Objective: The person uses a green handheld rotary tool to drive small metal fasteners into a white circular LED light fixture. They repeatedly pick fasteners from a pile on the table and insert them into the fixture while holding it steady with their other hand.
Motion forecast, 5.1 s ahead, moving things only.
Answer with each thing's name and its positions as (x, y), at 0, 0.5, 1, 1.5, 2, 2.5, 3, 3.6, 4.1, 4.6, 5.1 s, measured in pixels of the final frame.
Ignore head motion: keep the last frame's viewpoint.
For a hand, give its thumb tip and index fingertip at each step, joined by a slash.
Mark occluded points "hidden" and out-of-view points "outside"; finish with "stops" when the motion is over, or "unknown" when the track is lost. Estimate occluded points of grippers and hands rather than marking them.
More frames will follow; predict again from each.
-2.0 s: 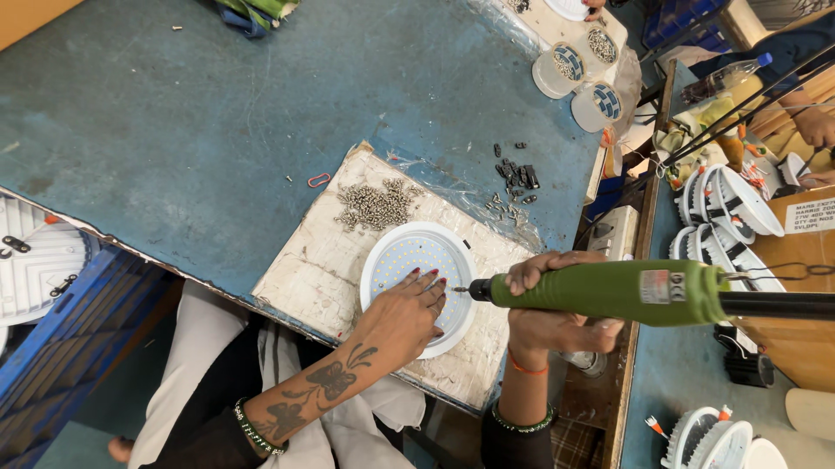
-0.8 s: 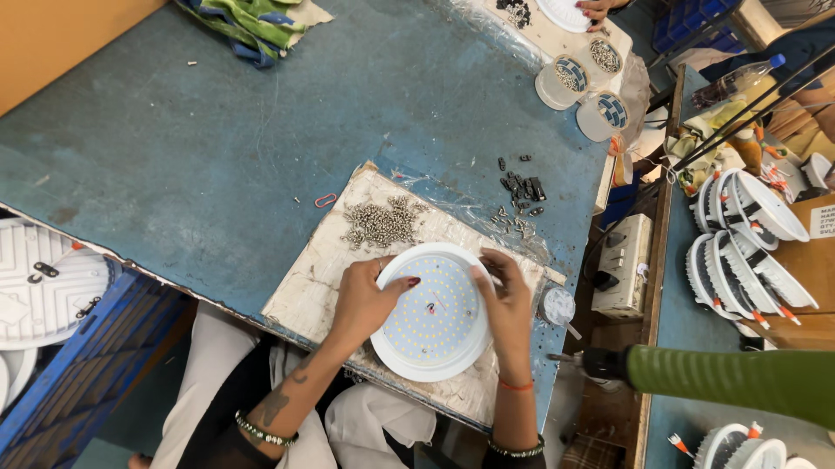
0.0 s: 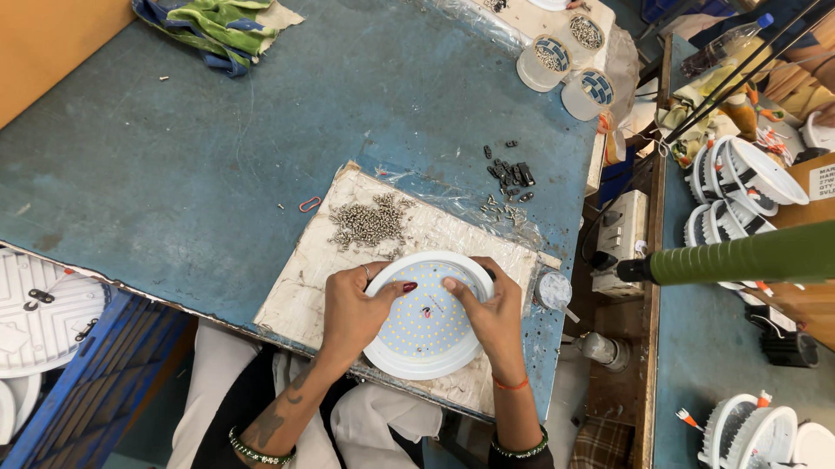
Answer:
green electric screwdriver: (737, 261) (737, 261) (704, 302) (721, 313) (718, 316) (712, 318) (697, 323) (691, 345) (681, 343) (688, 337) (664, 278)
left hand: (404, 285)/(406, 270) (374, 251)/(373, 236) (375, 239)/(373, 237) (375, 233)/(370, 232) (370, 232)/(370, 232) (368, 235)/(359, 215) (379, 257)/(382, 230) (421, 301)/(424, 306) (426, 306)/(426, 313) (405, 310)/(407, 295) (392, 292)/(383, 269)
right hand: (445, 281)/(458, 268) (652, 338)/(696, 334) (724, 343)/(681, 252) (797, 375)/(686, 280) (809, 396)/(685, 290) (820, 392)/(685, 302) (755, 393)/(626, 298) (768, 426)/(595, 341) (755, 423)/(588, 330) (762, 418)/(601, 334) (714, 336)/(599, 276)

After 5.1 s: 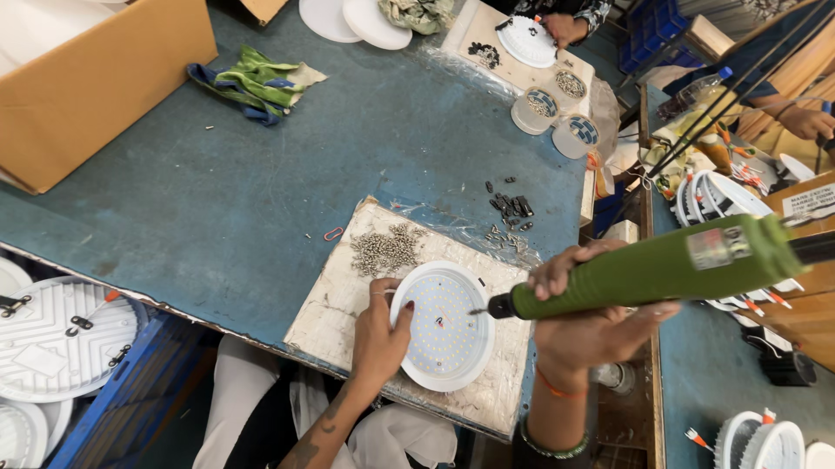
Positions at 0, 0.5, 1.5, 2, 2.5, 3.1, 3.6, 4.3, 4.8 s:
green electric screwdriver: (642, 272) (554, 244) (505, 210) (522, 210) (517, 222) (515, 203) (528, 225) (622, 244) (660, 292)
white round LED light fixture: (441, 326) (441, 328) (439, 325) (439, 325) (439, 327) (444, 326) (443, 331) (435, 328) (430, 307)
left hand: (405, 308)/(397, 287) (405, 301)/(405, 281) (406, 297)/(406, 283) (404, 296)/(404, 280) (402, 296)/(404, 280) (405, 299)/(406, 285) (406, 300)/(408, 282) (416, 282)/(417, 267) (478, 275)/(485, 264)
right hand: (688, 317)/(588, 276) (584, 275)/(518, 240) (522, 238)/(467, 220) (547, 237)/(480, 225) (533, 246)/(479, 229) (540, 230)/(477, 220) (559, 251)/(490, 233) (655, 289)/(557, 250) (699, 342)/(596, 295)

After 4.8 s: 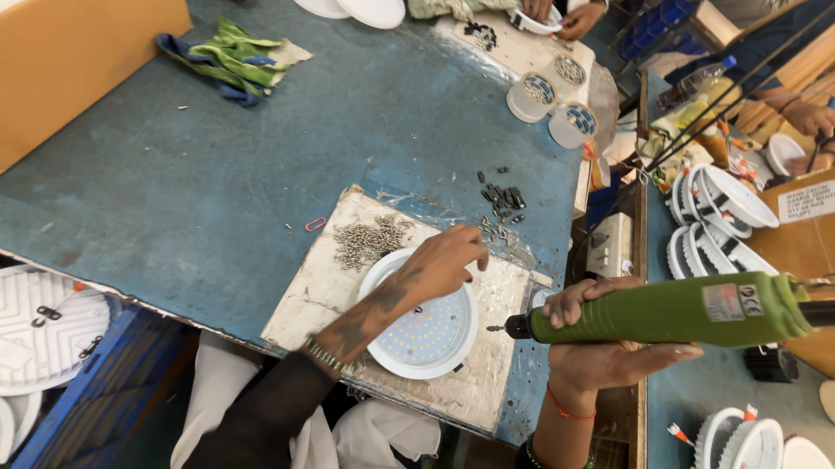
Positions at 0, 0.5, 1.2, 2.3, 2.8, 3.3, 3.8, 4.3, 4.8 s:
green electric screwdriver: (663, 313) (645, 311) (628, 306) (623, 314) (641, 382) (641, 392) (644, 396) (637, 399) (632, 403)
white round LED light fixture: (419, 313) (417, 311) (419, 305) (421, 331) (437, 325) stops
left hand: (469, 279)/(477, 268) (453, 317)/(456, 316) (453, 307)/(461, 290) (413, 279)/(424, 257) (395, 300)/(392, 280) (402, 292)/(401, 268) (404, 291)/(404, 268) (397, 291)/(398, 265) (395, 292)/(396, 268)
right hand: (702, 370)/(593, 311) (679, 365)/(578, 306) (662, 358)/(563, 302) (653, 356)/(569, 306) (677, 432)/(567, 367) (667, 443)/(567, 375) (672, 446)/(569, 378) (663, 443)/(561, 374) (663, 448)/(553, 379)

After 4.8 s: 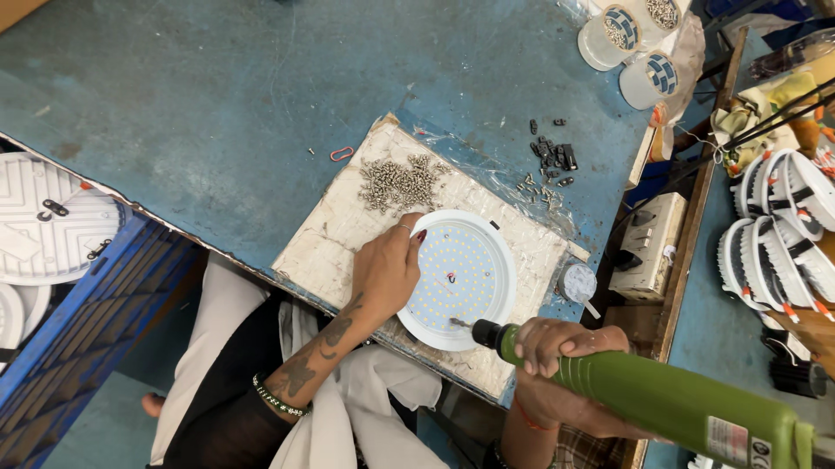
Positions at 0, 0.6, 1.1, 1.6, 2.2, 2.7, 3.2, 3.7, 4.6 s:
green electric screwdriver: (652, 396) (675, 392) (660, 379) (650, 370) (605, 350) (562, 339) (601, 290) (551, 406) (582, 395)
white round LED light fixture: (453, 280) (451, 274) (453, 276) (449, 272) (444, 267) (438, 271) (431, 274) (428, 280) (425, 283)
left hand: (412, 239)/(417, 214) (445, 341)/(462, 310) (415, 248)/(415, 243) (406, 239)/(404, 229) (403, 237)/(407, 232) (400, 242)/(404, 234) (395, 244)/(399, 237) (394, 244)/(393, 235) (393, 246)/(390, 243)
right hand: (673, 443)/(571, 357) (719, 452)/(613, 351) (690, 429)/(581, 347) (672, 422)/(573, 339) (627, 375)/(570, 333) (550, 356)/(525, 323) (642, 337)/(525, 292) (553, 405)/(556, 392) (616, 426)/(576, 370)

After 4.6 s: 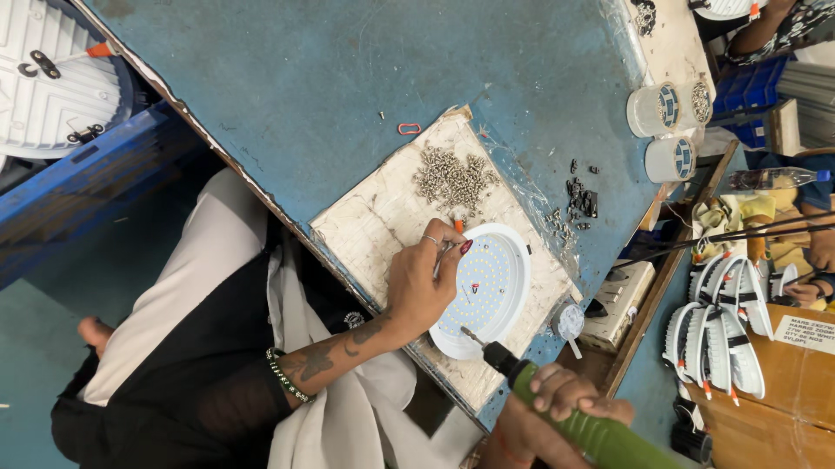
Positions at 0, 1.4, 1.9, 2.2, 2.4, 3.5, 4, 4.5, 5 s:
green electric screwdriver: (594, 433) (704, 463) hidden hidden hidden outside outside (674, 460) (647, 432)
white round LED light fixture: (476, 290) (504, 305) (504, 305) (504, 305) (504, 305) (504, 305) (504, 305) (504, 306) (498, 294)
left hand: (458, 246)/(455, 242) (492, 316)/(499, 306) (502, 334)/(505, 326) unknown
right hand: (621, 468)/(592, 409) outside/(648, 418) (677, 360)/(618, 310) unknown

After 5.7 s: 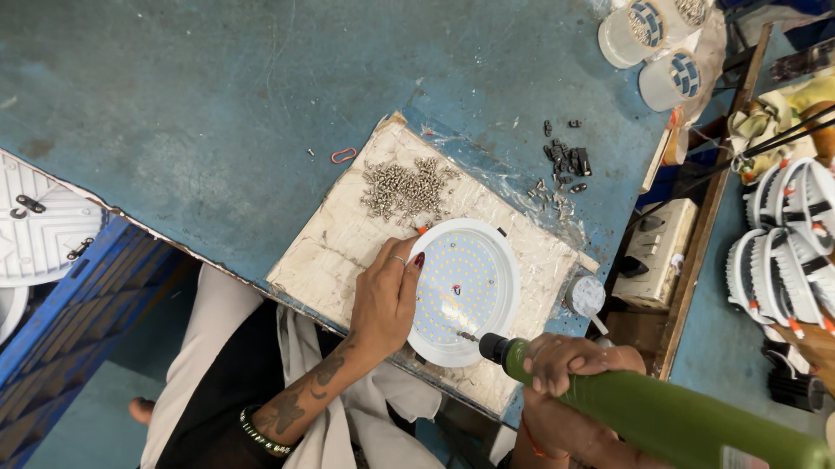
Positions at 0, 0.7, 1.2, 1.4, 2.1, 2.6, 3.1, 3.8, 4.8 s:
green electric screwdriver: (646, 414) (578, 384) (562, 385) (593, 393) (716, 381) (685, 355) (675, 338) (674, 313) (652, 284)
white round LED light fixture: (459, 292) (445, 278) (437, 278) (437, 284) (451, 317) (449, 312) (449, 302) (453, 302) (453, 310)
left hand: (412, 261)/(423, 238) (407, 261)/(414, 240) (404, 262)/(409, 242) (400, 263)/(409, 240) (412, 289)/(413, 248) (410, 284)/(415, 244) stops
right hand: (646, 445)/(587, 374) (614, 392)/(591, 377) (604, 396)/(581, 382) (608, 405)/(579, 374) (726, 446)/(637, 340) (705, 415)/(620, 314) (686, 396)/(602, 301) (700, 375)/(605, 293) (671, 351)/(574, 253)

